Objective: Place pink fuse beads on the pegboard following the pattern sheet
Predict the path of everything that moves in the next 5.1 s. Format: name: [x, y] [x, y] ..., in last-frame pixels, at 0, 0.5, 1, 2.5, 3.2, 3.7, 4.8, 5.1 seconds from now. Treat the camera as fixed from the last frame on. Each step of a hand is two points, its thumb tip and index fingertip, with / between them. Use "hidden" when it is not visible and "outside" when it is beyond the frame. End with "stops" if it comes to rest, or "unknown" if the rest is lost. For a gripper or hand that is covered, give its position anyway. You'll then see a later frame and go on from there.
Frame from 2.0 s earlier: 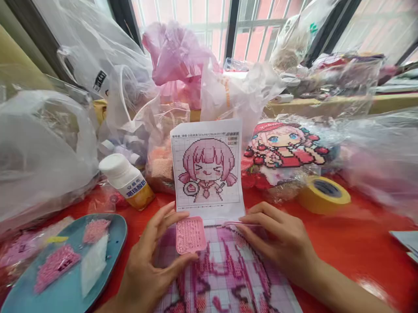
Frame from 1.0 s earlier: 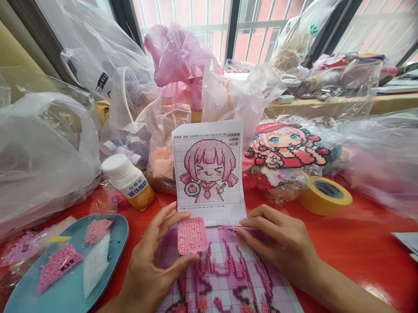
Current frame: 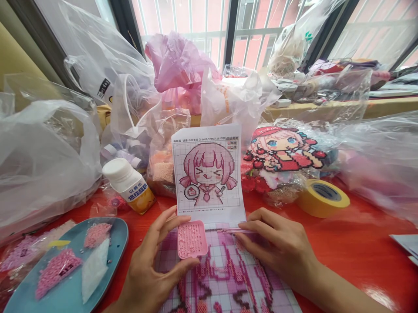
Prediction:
small pink bead tray: [192, 240] [192, 240] [201, 254] [192, 239] [195, 245] [201, 250] [198, 246] [196, 241]
pink tweezers: [242, 230] [242, 231] [237, 234] [243, 230] [242, 231] [248, 229] [251, 228] [252, 231]
left hand: [192, 253]/[174, 208] [192, 251]/[174, 207] [203, 273]/[182, 213] [195, 251]/[175, 207] [198, 260]/[177, 211] [209, 273]/[187, 212] [208, 268]/[186, 209] [203, 262]/[179, 207]
right hand: [241, 230]/[242, 230] [242, 231]/[242, 229] [248, 235]/[235, 228] [239, 229]/[245, 230] [239, 231]/[244, 229] [247, 231]/[246, 229] [247, 230]/[250, 230] [242, 231]/[250, 232]

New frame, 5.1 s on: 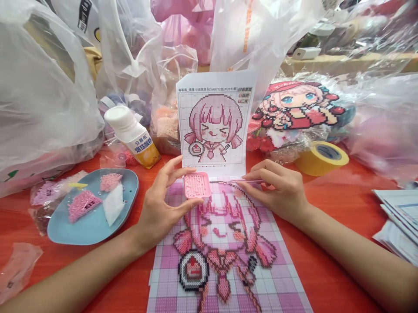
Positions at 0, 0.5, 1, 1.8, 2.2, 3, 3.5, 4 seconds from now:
small pink bead tray: [197, 185] [197, 185] [197, 187] [198, 189] [198, 189] [204, 197] [203, 196] [200, 192]
pink tweezers: [247, 181] [244, 181] [242, 181] [241, 181] [241, 181] [230, 185] [231, 182] [239, 180]
left hand: [203, 200]/[182, 157] [202, 200]/[182, 158] [202, 200]/[182, 158] [203, 202]/[185, 161] [204, 203]/[186, 162] [208, 214]/[193, 162] [208, 214]/[192, 163] [202, 205]/[185, 161]
right hand: [239, 180]/[245, 182] [239, 181]/[245, 182] [238, 181]/[243, 180] [237, 181]/[242, 180] [239, 180]/[243, 180] [236, 188]/[224, 180] [240, 185]/[228, 179] [241, 180]/[241, 180]

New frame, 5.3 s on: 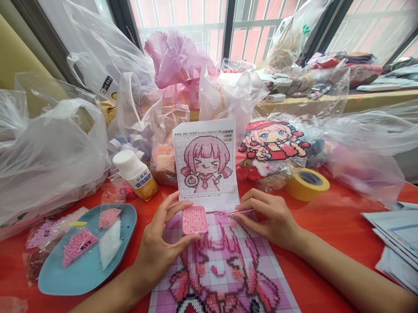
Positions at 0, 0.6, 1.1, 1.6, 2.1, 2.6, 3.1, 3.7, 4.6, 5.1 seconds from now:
pink tweezers: [239, 211] [240, 208] [246, 201] [245, 203] [241, 208] stops
right hand: [236, 214]/[239, 212] [238, 210]/[241, 210] [240, 201]/[243, 203] [239, 202]/[243, 205] [237, 209]/[242, 211] stops

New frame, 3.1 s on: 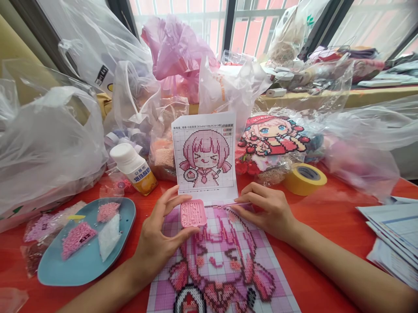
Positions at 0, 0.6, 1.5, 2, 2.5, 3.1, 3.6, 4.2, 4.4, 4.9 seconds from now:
small pink bead tray: [193, 214] [193, 214] [194, 214] [193, 215] [195, 217] [196, 218] [199, 221] [201, 225] [202, 225] [198, 220]
pink tweezers: [238, 204] [238, 204] [237, 205] [237, 204] [237, 204] [238, 202] [234, 207] [226, 213] [227, 214] [240, 202]
left hand: [195, 224]/[177, 187] [195, 224]/[178, 187] [195, 225]/[177, 186] [195, 224]/[178, 187] [197, 229]/[182, 190] [198, 229]/[184, 191] [203, 237]/[190, 194] [205, 244]/[191, 194] [205, 246]/[191, 194] [201, 236]/[184, 190]
right hand: [233, 204]/[238, 205] [234, 204]/[240, 205] [234, 205]/[237, 204] [234, 205]/[237, 204] [234, 205]/[237, 202] [235, 202]/[237, 201] [234, 208]/[230, 205] [230, 216]/[221, 212] [231, 215]/[222, 212] [234, 203]/[240, 204]

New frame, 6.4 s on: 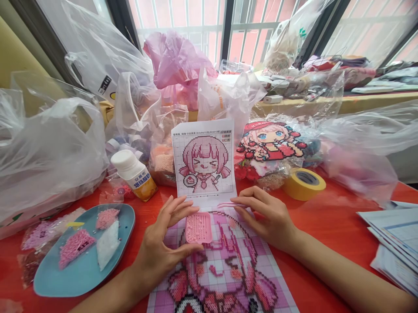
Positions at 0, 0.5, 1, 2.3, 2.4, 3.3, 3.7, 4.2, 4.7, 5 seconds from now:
pink tweezers: [234, 205] [226, 217] [225, 221] [240, 210] stops
right hand: [239, 206]/[232, 202] [232, 220]/[220, 216] [231, 222]/[220, 218] [233, 210]/[241, 212] stops

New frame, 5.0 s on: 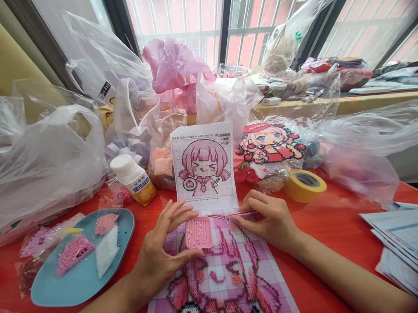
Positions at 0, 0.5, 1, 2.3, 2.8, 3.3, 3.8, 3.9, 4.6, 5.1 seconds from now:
pink tweezers: [240, 214] [240, 214] [240, 214] [227, 223] [241, 212] stops
right hand: [233, 214]/[244, 216] [232, 214]/[244, 216] [231, 215]/[243, 216] [232, 223]/[224, 221] [232, 213]/[245, 215] stops

